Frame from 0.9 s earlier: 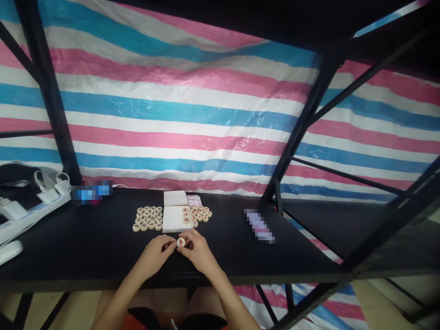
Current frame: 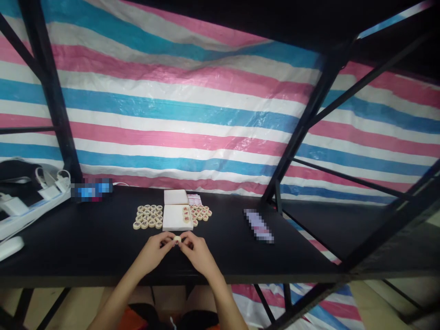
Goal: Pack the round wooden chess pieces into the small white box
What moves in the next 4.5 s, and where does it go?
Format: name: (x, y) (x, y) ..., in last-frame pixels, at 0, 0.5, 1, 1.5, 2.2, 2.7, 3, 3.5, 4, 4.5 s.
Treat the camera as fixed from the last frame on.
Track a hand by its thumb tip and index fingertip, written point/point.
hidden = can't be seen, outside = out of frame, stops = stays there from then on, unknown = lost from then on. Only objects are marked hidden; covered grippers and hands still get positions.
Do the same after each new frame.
round wooden chess piece: (177, 239) (177, 241) (178, 243) (174, 240) (187, 220) (187, 222) stops
round wooden chess piece: hidden hidden hidden hidden hidden hidden hidden (197, 224) (181, 240) (179, 244)
left hand: (176, 241)/(178, 241) (176, 240)/(177, 240) (180, 244)/(181, 242) (174, 246)/(176, 238) (171, 242)/(175, 230) (171, 243)/(175, 234) (171, 242)/(175, 234) (171, 243)/(175, 232) (176, 241)/(179, 240) (176, 244)/(181, 242)
right hand: (180, 243)/(178, 242) (180, 248)/(179, 243) (182, 246)/(179, 245) (180, 248)/(174, 241) (189, 222)/(184, 217) (184, 224)/(182, 222) (181, 227)/(183, 232) (199, 230)/(196, 226) (182, 245)/(179, 232) (180, 249)/(175, 241)

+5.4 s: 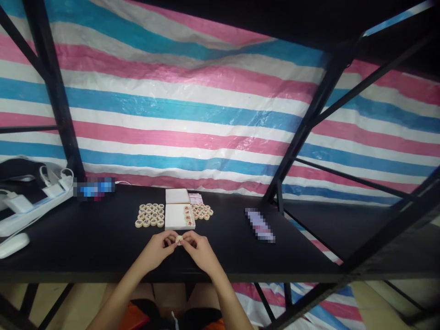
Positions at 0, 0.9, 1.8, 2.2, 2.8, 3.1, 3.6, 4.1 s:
round wooden chess piece: (179, 239) (180, 241) (179, 241) (179, 238) (186, 222) (187, 209) stops
left hand: (178, 243)/(181, 241) (175, 244)/(181, 244) (175, 243)/(177, 243) (179, 243)/(180, 235) (174, 235)/(177, 226) stops
right hand: (182, 240)/(180, 242) (181, 248)/(180, 242) (179, 245)/(180, 242) (181, 245)/(179, 242) (187, 227)/(183, 225) (188, 210)/(187, 207) stops

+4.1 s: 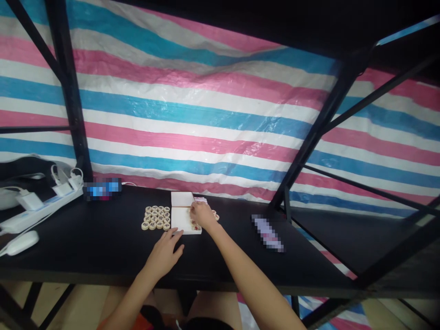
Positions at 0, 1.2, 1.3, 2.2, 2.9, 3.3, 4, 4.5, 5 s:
round wooden chess piece: (192, 214) (190, 227) stops
round wooden chess piece: hidden (208, 223) (211, 226) (186, 240) (188, 241) (187, 241) (188, 243) (187, 241) (188, 236)
left hand: (181, 245)/(184, 232) (179, 244)/(183, 232) (178, 242)/(183, 234) (183, 243)/(185, 245) (185, 243)/(187, 247) (185, 243)/(186, 247) (184, 241)/(186, 246) (183, 241)/(186, 245) (178, 239)/(181, 232)
right hand: (193, 212)/(191, 210) (210, 229)/(204, 223) (212, 233)/(207, 228) (186, 242)/(183, 238) (187, 241)/(184, 238) (188, 241)/(183, 238) (191, 241)/(184, 238) (189, 246)/(183, 237) (191, 239)/(187, 235)

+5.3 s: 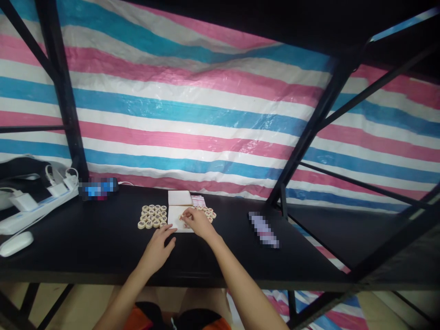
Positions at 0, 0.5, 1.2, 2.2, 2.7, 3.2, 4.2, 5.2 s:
round wooden chess piece: (183, 217) (182, 223) (180, 227) stops
round wooden chess piece: (210, 219) (210, 219) (209, 220) (182, 241) (180, 238) (180, 242) (180, 239) (175, 222)
left hand: (173, 238)/(177, 230) (174, 239)/(179, 232) (174, 240)/(180, 235) (180, 242)/(184, 239) (178, 239)/(180, 234) (177, 244)/(180, 243) (178, 235)/(179, 247) (170, 236)/(172, 227)
right hand: (184, 218)/(182, 218) (186, 223)/(177, 223) (214, 224)/(207, 216) (178, 248)/(178, 241) (182, 242)/(178, 233) (184, 244)/(180, 243) (183, 238)/(178, 243) (174, 220)/(172, 221)

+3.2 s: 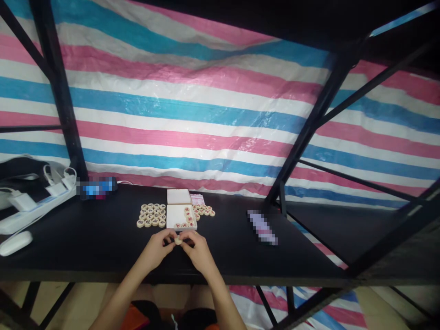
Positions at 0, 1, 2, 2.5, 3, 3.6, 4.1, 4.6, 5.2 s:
round wooden chess piece: (178, 240) (178, 236) (173, 220) (175, 222) (172, 225) stops
round wooden chess piece: hidden hidden hidden hidden (201, 219) (180, 214) (184, 212) (182, 237) (181, 237)
left hand: (175, 242)/(178, 241) (177, 234)/(177, 245) (168, 234)/(170, 225) (169, 235)/(172, 230) (171, 237)/(175, 235) (173, 240)/(177, 227) (173, 240)/(176, 227) (178, 240)/(180, 240) (179, 240)/(180, 243)
right hand: (182, 242)/(178, 241) (181, 236)/(177, 241) (173, 219)/(170, 219) (178, 217)/(175, 220) (202, 222)/(201, 220) (180, 217)/(176, 215) (184, 213)/(181, 212) (184, 247)/(180, 236) (184, 240)/(180, 235)

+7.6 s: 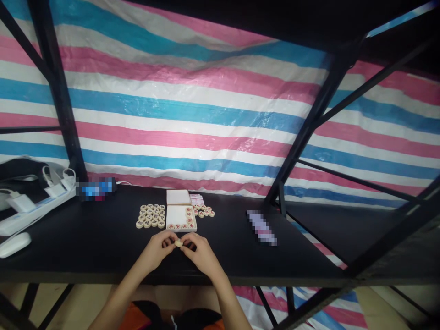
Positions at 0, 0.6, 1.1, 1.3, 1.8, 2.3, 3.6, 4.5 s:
round wooden chess piece: (179, 243) (184, 219) stops
round wooden chess piece: (201, 214) hidden hidden hidden (203, 220) (195, 235) (180, 236) (178, 237)
left hand: (176, 244)/(178, 244) (173, 239)/(178, 229) (174, 239)/(178, 233) (174, 239)/(178, 232) (173, 239)/(178, 239) stops
right hand: (182, 247)/(179, 245) (185, 217)/(183, 216) unknown

